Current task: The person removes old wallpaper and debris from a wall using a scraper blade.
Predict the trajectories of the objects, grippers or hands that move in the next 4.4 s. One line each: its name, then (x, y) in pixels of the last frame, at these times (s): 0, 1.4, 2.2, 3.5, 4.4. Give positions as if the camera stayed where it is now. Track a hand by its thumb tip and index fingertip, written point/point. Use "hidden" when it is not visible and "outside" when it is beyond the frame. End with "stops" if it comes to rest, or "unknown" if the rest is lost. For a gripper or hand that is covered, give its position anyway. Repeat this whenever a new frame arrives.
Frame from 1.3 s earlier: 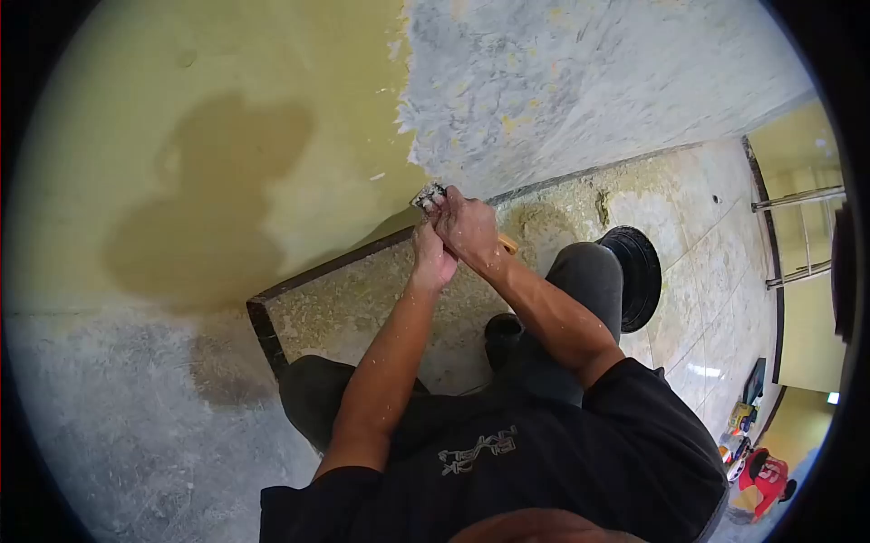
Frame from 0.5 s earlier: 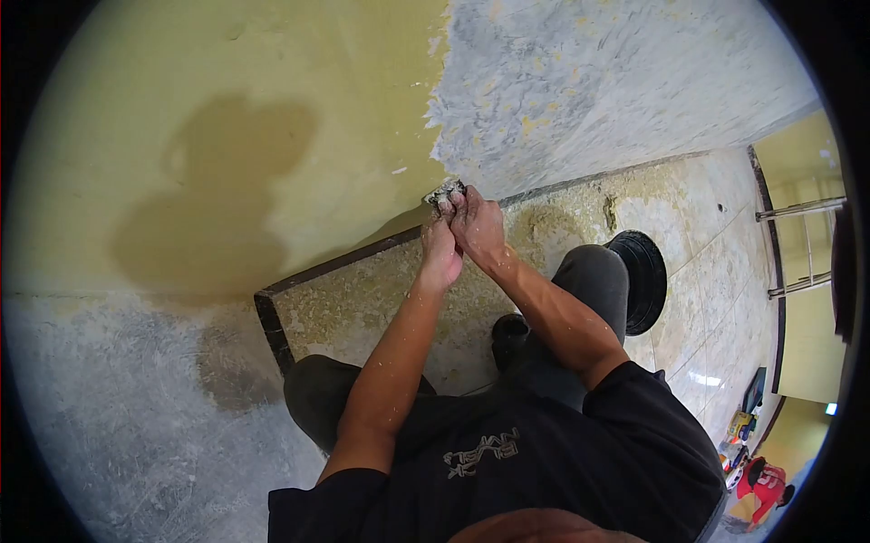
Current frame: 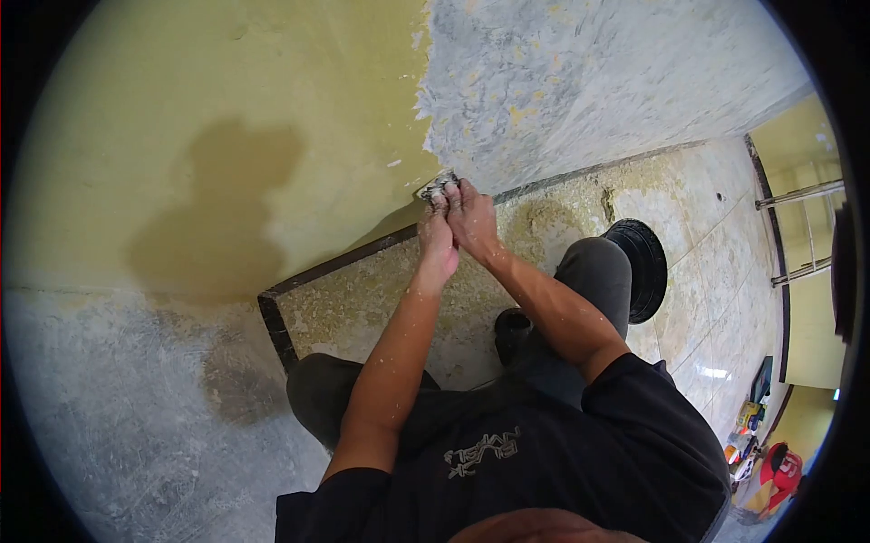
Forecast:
metal scraper blade with handle: (438, 190) (435, 196) (423, 184) (424, 178) (429, 191)
left hand: (436, 195)/(448, 190) (425, 196)/(439, 190) (413, 184)/(428, 183) (416, 179)/(432, 175) (428, 192)/(433, 191)
right hand: (446, 189)/(456, 192) (434, 190)/(445, 194) (427, 179)/(433, 181) (430, 175)/(437, 180) (436, 184)/(439, 197)

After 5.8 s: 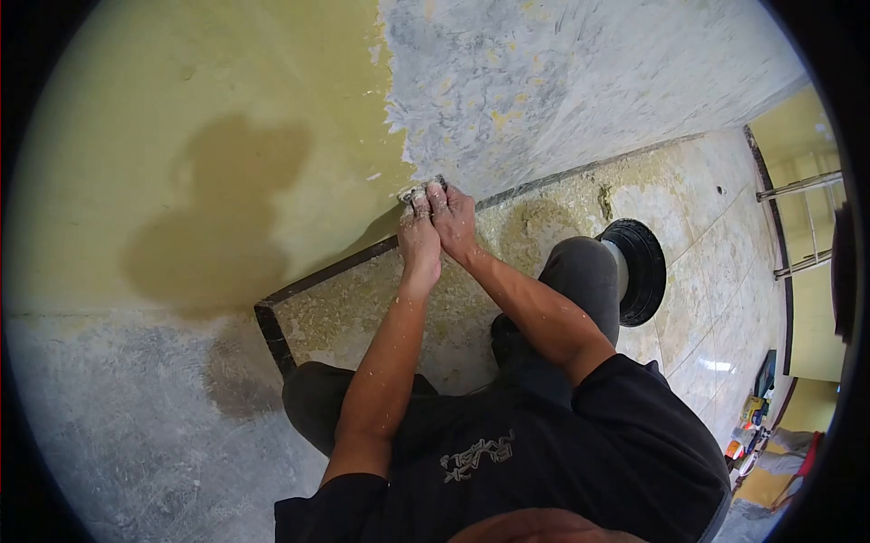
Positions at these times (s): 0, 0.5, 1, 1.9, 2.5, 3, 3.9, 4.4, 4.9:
metal scraper blade with handle: (426, 197) (424, 200) (427, 202) (413, 202) (409, 208) (408, 208) (407, 204) (403, 203) (415, 208)
left hand: (420, 195)/(427, 196) (416, 196)/(427, 197) (414, 199)/(425, 202) (407, 204)/(417, 199) (406, 211)/(414, 208) (403, 211)/(410, 206) (398, 208)/(407, 204) (398, 207)/(404, 202) (411, 211)/(420, 211)
right hand: (430, 188)/(428, 199) (428, 193)/(429, 201) (428, 193)/(426, 204) (414, 194)/(425, 199) (409, 208)/(421, 210) (408, 207)/(415, 205) (410, 197)/(408, 203) (410, 194)/(409, 203) (420, 206)/(423, 208)

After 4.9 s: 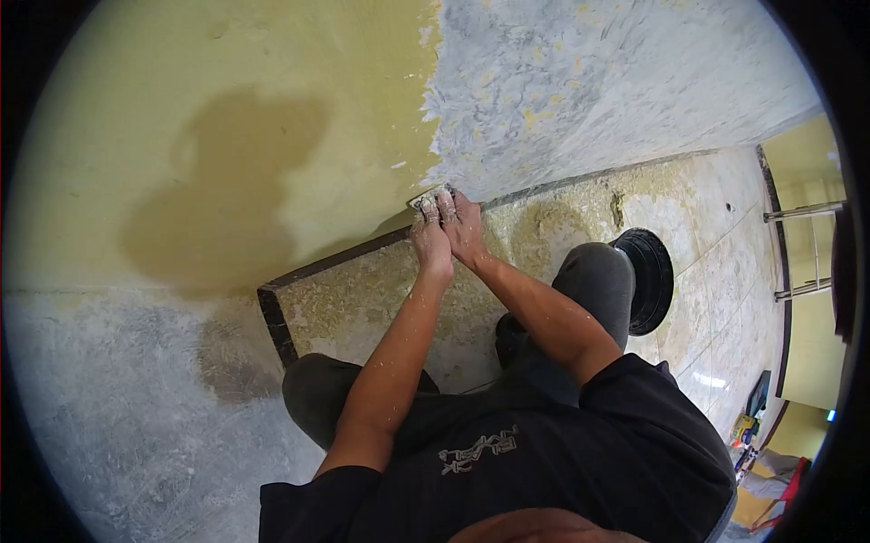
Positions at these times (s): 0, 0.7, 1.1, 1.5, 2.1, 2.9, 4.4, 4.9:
metal scraper blade with handle: (432, 201) (428, 200) (433, 198) (440, 194) (443, 193) (436, 186) (418, 186) (427, 193)
left hand: (429, 203)/(437, 204) (419, 195)/(425, 196) (428, 195)/(431, 194) (431, 190)/(438, 188) (433, 192)/(440, 195) (427, 186)/(439, 188) (412, 188)/(413, 190) (416, 191)/(422, 192)
right hand: (439, 199)/(441, 201) (431, 192)/(434, 192) (435, 190)/(436, 192) (444, 186)/(441, 191) (449, 184)/(448, 193) (441, 181)/(441, 184) (426, 177)/(422, 179) (440, 190)/(429, 190)

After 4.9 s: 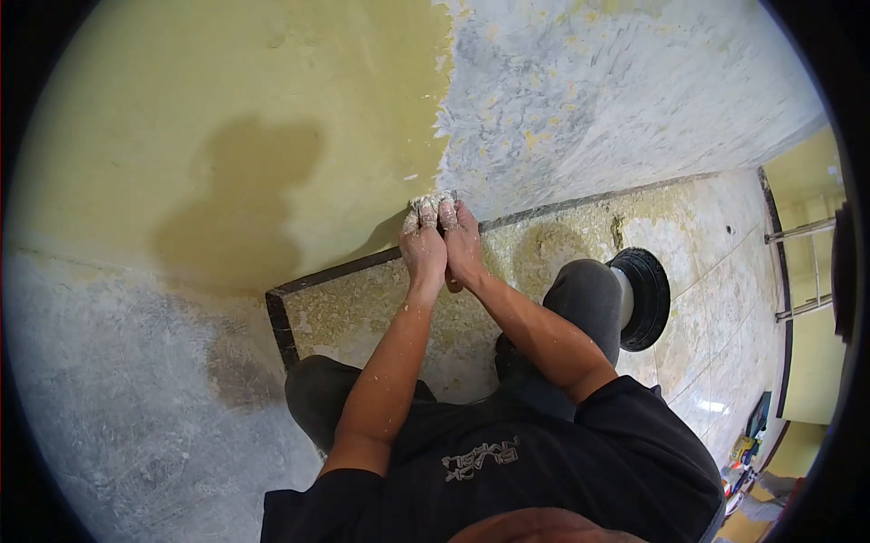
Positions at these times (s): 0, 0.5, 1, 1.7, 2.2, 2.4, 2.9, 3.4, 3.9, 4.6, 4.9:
metal scraper blade with handle: (435, 206) (432, 209) (432, 205) (432, 206) (432, 198) (436, 204) (437, 202) (435, 191) (438, 185) (638, 166) (633, 287)
left hand: (425, 204)/(430, 206) (425, 209)/(432, 209) (427, 209)/(430, 202) (426, 206)/(430, 207) (425, 201)/(427, 201) (426, 204)/(427, 204) (429, 197)/(437, 194) (421, 198)/(429, 200) (423, 185)/(428, 180) (453, 219)/(457, 204) (471, 278)/(468, 260)
right hand: (447, 204)/(437, 204) (442, 205)/(436, 207) (440, 199)/(437, 203) (441, 204)/(438, 207) (442, 196)/(437, 194) (444, 199)/(440, 202) (442, 193)/(445, 191) (448, 190)/(440, 192) (446, 179)/(445, 174) (637, 183)/(639, 159) (641, 295)/(638, 295)

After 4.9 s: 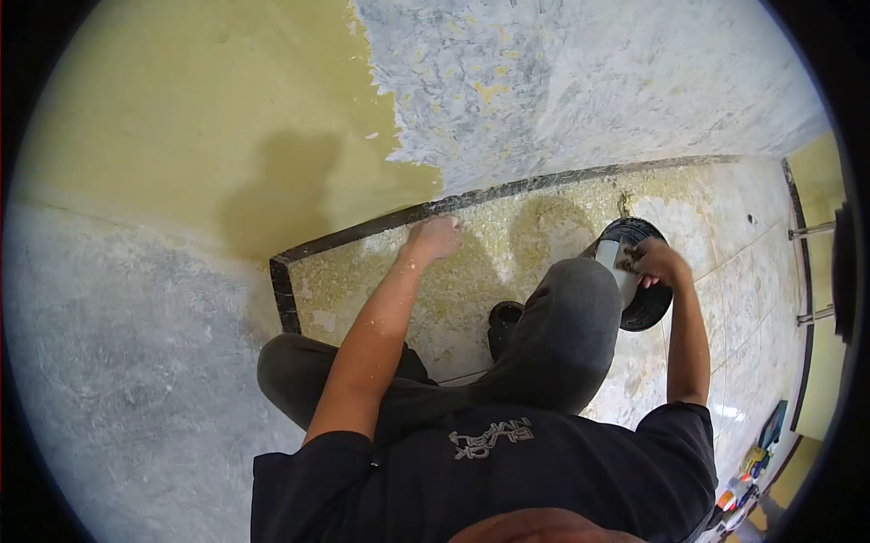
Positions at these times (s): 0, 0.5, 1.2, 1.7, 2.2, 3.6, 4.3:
metal scraper blade with handle: (631, 259) (605, 232) (555, 185) (461, 183) (454, 172) (443, 172) (435, 172)
left hand: (456, 242)/(455, 225) (441, 175)/(439, 147) (473, 222)/(465, 215) (459, 198)/(467, 189) (463, 180)/(470, 171) (456, 169)/(457, 161) (446, 172)/(443, 158)
right hand: (639, 268)/(636, 268) (619, 279)/(619, 276) (556, 196)/(566, 184) (459, 187)/(470, 186) (453, 181)/(463, 172) stops

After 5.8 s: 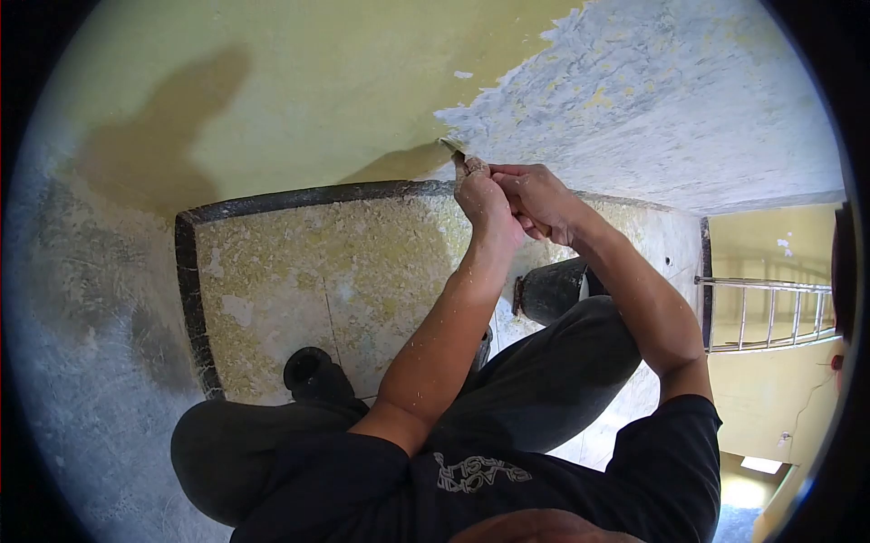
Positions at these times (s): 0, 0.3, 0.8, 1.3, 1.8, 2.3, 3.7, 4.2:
metal scraper blade with handle: (459, 156) (474, 161) (455, 164) (468, 176) (492, 183) (494, 160) (488, 159) (478, 160)
left hand: (472, 164)/(496, 163) (483, 165)/(506, 167) (471, 168)/(484, 166) (480, 182)/(475, 172) (476, 185)/(479, 185) (478, 156)/(494, 157) (488, 161)/(499, 163) (473, 163)/(485, 164)
right hand: (497, 176)/(483, 173) (509, 182)/(495, 180) (493, 176)/(485, 173) (494, 199)/(483, 203) (504, 216)/(500, 212) (512, 189)/(511, 171) (506, 186)/(507, 166) (493, 183)/(493, 167)

